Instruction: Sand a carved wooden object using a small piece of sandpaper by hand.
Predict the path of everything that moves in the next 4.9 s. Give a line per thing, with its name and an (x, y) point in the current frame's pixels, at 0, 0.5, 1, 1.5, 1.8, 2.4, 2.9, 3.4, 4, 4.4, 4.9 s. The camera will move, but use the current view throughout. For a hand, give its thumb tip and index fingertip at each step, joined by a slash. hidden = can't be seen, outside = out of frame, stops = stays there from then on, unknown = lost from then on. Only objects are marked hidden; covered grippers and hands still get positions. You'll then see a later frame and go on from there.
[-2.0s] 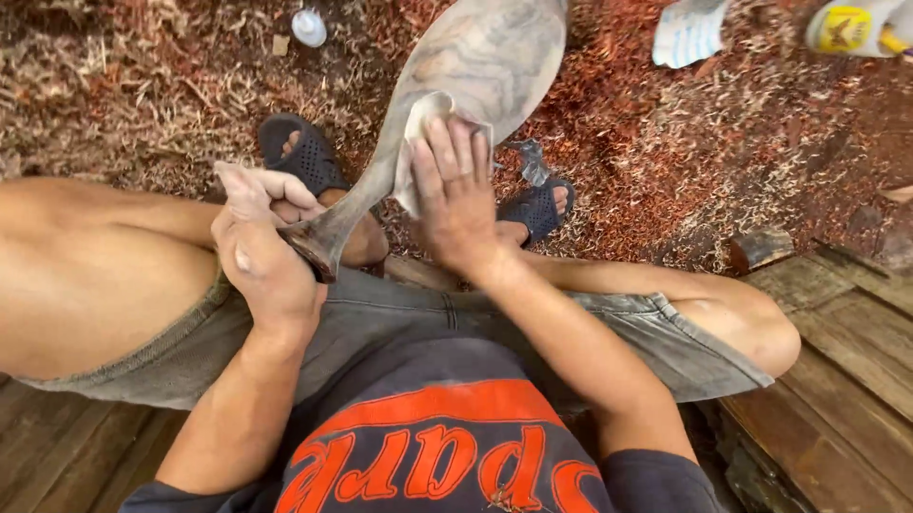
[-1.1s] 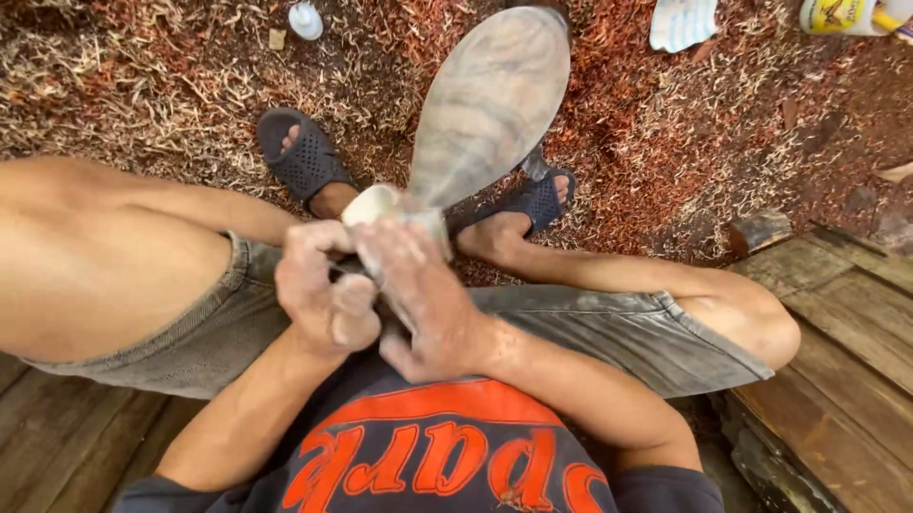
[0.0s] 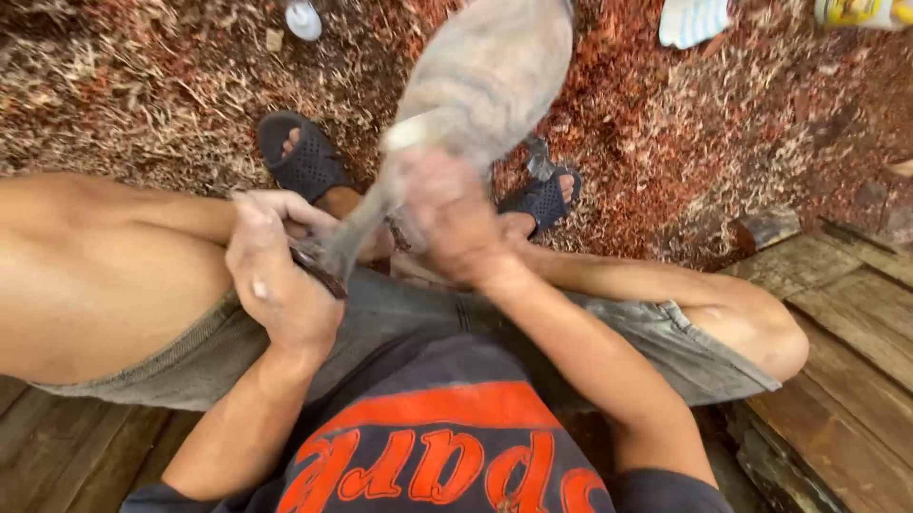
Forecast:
carved wooden vase with long neck: (471, 97) (455, 112) (486, 82) (488, 98) (477, 86) (474, 66) (474, 70) (470, 65) (484, 114) (459, 101) (493, 107)
folded pale sandpaper piece: (431, 157) (358, 236) (488, 147) (445, 218) (471, 173) (489, 139) (462, 145) (526, 151) (537, 131) (524, 72) (479, 120)
left hand: (235, 211)/(308, 227) (253, 258)/(277, 185) (429, 368)/(383, 288) (428, 392)/(356, 307) (435, 390)/(364, 309) (435, 384)/(364, 303) (424, 379)/(345, 293) (382, 380)/(292, 274) (277, 275)/(242, 187) (194, 208)/(271, 188) (282, 230)/(313, 212)
right hand: (404, 221)/(404, 177) (378, 341)/(338, 275) (490, 248)/(453, 193) (480, 250)/(447, 205) (493, 223)/(474, 192) (490, 219)/(460, 194) (469, 227)/(445, 210) (485, 246)/(465, 228) (474, 189)/(505, 140) (498, 134)/(497, 78) (433, 183)/(457, 128)

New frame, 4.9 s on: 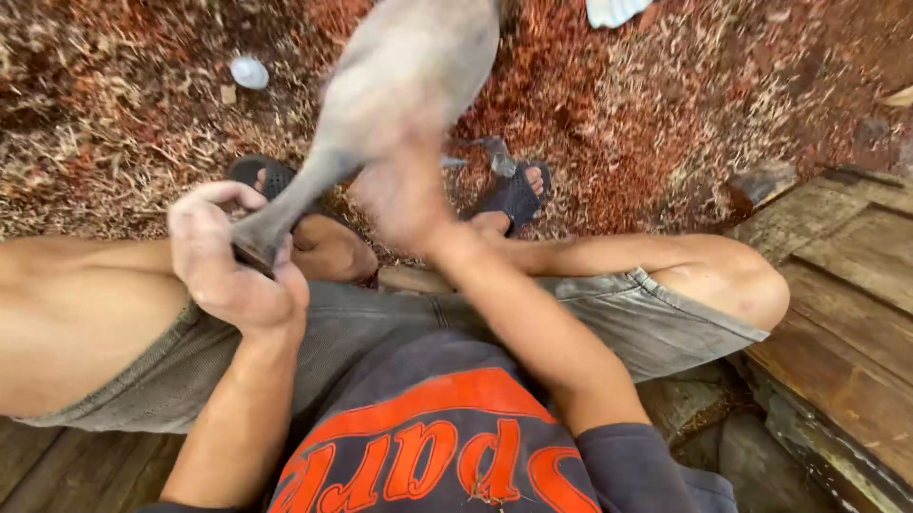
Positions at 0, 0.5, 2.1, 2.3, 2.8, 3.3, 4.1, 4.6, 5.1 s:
carved wooden vase with long neck: (388, 86) (382, 80) (366, 72) (349, 63) (323, 60) (388, 32) (346, 45) outside outside
folded pale sandpaper piece: (392, 107) (316, 121) hidden (262, 89) hidden hidden hidden (304, 62) (447, 106)
left hand: (205, 227)/(241, 212) (164, 182)/(208, 181) (219, 184)/(224, 188) (176, 199)/(201, 202) (152, 187)/(201, 181) (293, 200)/(247, 178) (211, 202)/(239, 190) (233, 167)/outside outside
right hand: (366, 176)/(373, 118) (350, 182)/(333, 127) (355, 61)/(355, 45) (266, 138)/(247, 83) (392, 31)/(375, 17) (485, 2)/outside outside/(417, 7) (314, 154)/(312, 27) (421, 202)/outside

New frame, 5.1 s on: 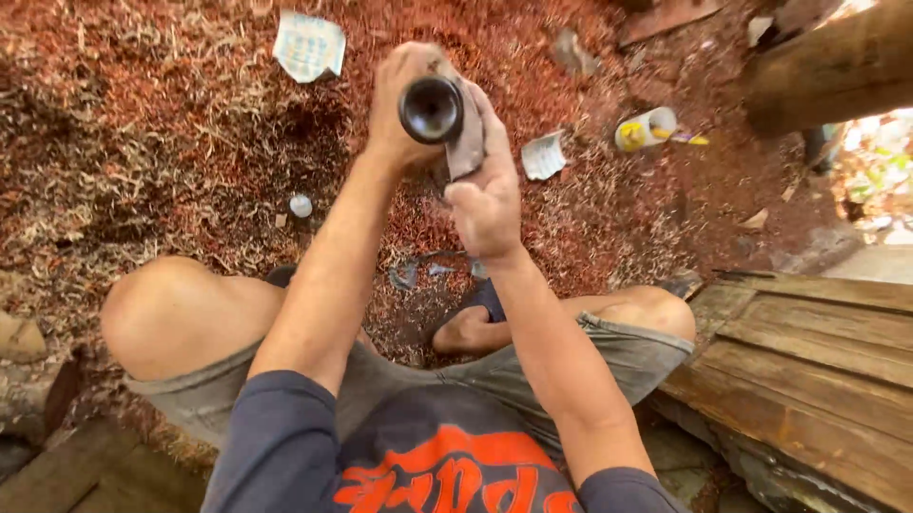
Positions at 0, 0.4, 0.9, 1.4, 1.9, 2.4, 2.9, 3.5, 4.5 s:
carved wooden vase with long neck: (428, 114) (428, 175) (459, 191) (478, 195) (470, 195) (464, 195) (485, 205) (503, 219) (474, 210)
folded pale sandpaper piece: (466, 135) (626, 143) (561, 154) (611, 211) (633, 234) (628, 257) (568, 217) (602, 247) (557, 265)
left hand: (459, 107)/(441, 75) (524, 146)/(513, 156) (557, 218)/(546, 194) (549, 241)/(552, 230) (546, 261)/(545, 206) (556, 259)/(546, 204) (519, 231)/(531, 187) (521, 187)/(524, 194) (532, 267)/(524, 251)
right hand: (449, 193)/(464, 81) (626, 166)/(626, 142) (555, 225)/(539, 206) (598, 271)/(605, 252) (597, 284)/(595, 265) (589, 312)/(582, 258) (551, 281)/(541, 229) (564, 303)/(572, 255) (551, 279)/(558, 259)

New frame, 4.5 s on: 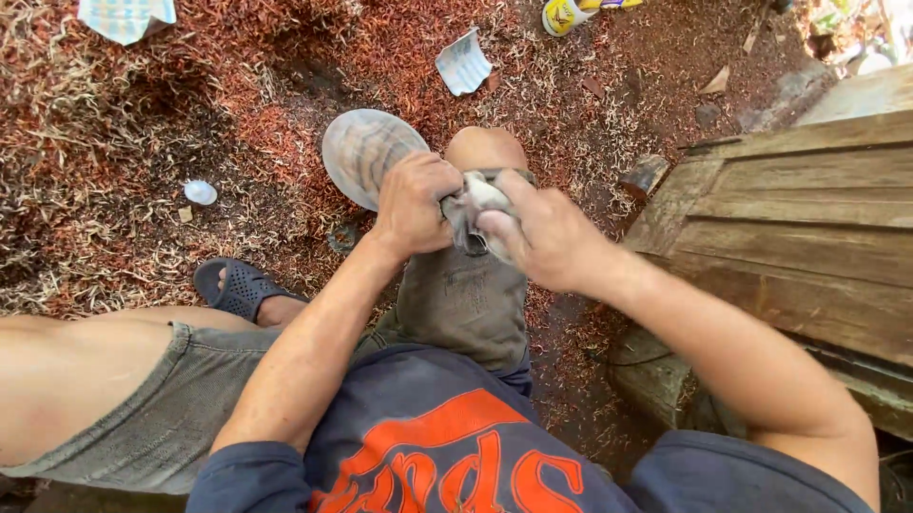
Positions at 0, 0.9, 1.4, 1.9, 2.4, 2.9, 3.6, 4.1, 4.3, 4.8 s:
carved wooden vase with long neck: (382, 165) (385, 159) (393, 187) (387, 185) (388, 182) (387, 175) (411, 190) (395, 191) (384, 202) (376, 191)
folded pale sandpaper piece: (485, 207) (468, 238) (469, 279) (471, 261) (500, 240) (512, 251) (523, 254) (506, 280) (471, 259) (552, 274)
left hand: (469, 211)/(453, 195) (479, 227)/(467, 203) (466, 283)/(459, 258) (480, 249)/(471, 233) (483, 228)/(473, 221) (489, 229)/(472, 223) (491, 241)/(478, 236) (473, 250)/(461, 239) (460, 265)/(452, 252) (457, 232)/(445, 226)
right hand: (481, 224)/(485, 198) (489, 217)/(493, 201) (499, 264)/(512, 251) (486, 259)/(500, 243) (491, 243)/(505, 244) (503, 231)/(502, 242) (501, 282)/(502, 263) (500, 249)/(493, 255) (481, 259)/(482, 244) (547, 268)/(526, 267)

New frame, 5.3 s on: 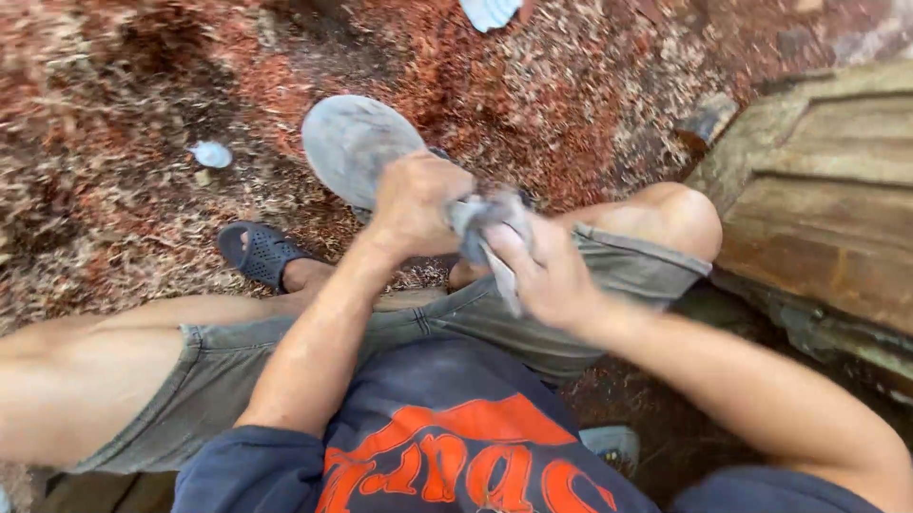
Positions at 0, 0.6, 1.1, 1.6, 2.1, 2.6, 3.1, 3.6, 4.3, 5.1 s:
carved wooden vase with long neck: (368, 160) (365, 155) (370, 158) (371, 166) (368, 183) (360, 194) (353, 199) (355, 188) (410, 159) (419, 176)
folded pale sandpaper piece: (502, 245) (528, 180) (558, 174) (554, 186) (524, 208) (509, 235) (517, 235) (535, 220) (541, 286) (524, 249)
left hand: (475, 217)/(456, 203) (484, 196)/(487, 182) (493, 214)/(499, 196) (488, 226)/(494, 214) (490, 238)/(494, 223) (481, 249)/(481, 238) (471, 245)/(474, 235) (482, 219)/(488, 207) (515, 229)/(495, 217) (511, 240)/(503, 226)
right hand: (487, 239)/(486, 237) (525, 185)/(512, 171) (560, 174)/(548, 158) (567, 189)/(558, 180) (555, 203)/(544, 190) (532, 230)/(527, 215) (516, 231)/(518, 220) (525, 199)/(521, 205) (528, 251)/(522, 245) (531, 242)/(545, 237)

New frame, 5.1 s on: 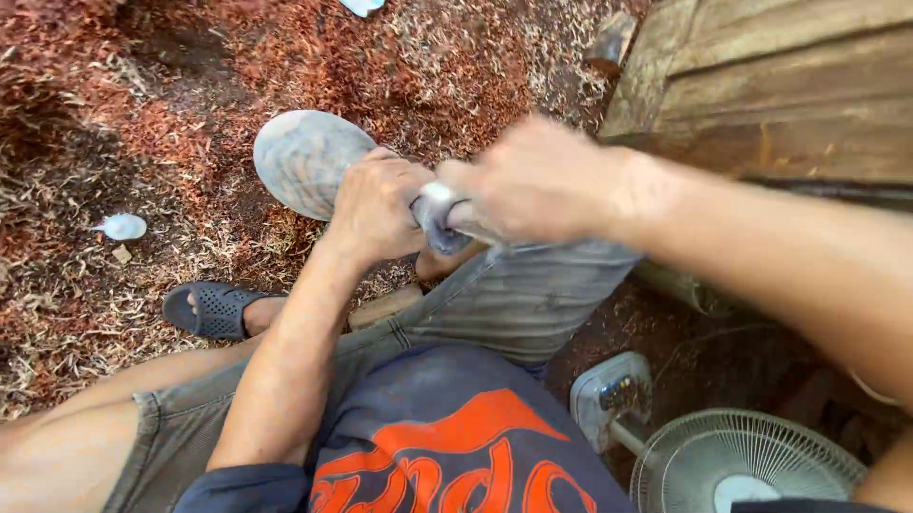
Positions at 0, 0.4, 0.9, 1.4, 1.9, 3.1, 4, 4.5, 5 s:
carved wooden vase with long neck: (325, 171) (290, 160) (260, 157) (278, 153) (309, 156) (289, 177) (278, 170) (275, 149) (292, 140)
folded pale sandpaper piece: (449, 211) (442, 255) (362, 159) (384, 125) (437, 173) (451, 151) (358, 85) (342, 270) (307, 220)
left hand: (441, 207)/(428, 196) (417, 173)/(398, 177) (383, 169)/(357, 151) (414, 117)/(400, 108) (456, 182)/(441, 162) (402, 174)/(394, 164) (378, 135)/(359, 134) (312, 102)/(286, 99) (358, 117)/(337, 81)
right hand: (454, 202)/(467, 193) (430, 242)/(420, 263) (361, 197)/(340, 114) (364, 105)/(382, 86) (443, 208)/(440, 167) (424, 91)/(404, 121) (374, 169)/(326, 116) (375, 300)/(332, 233) (284, 288)/(257, 229)

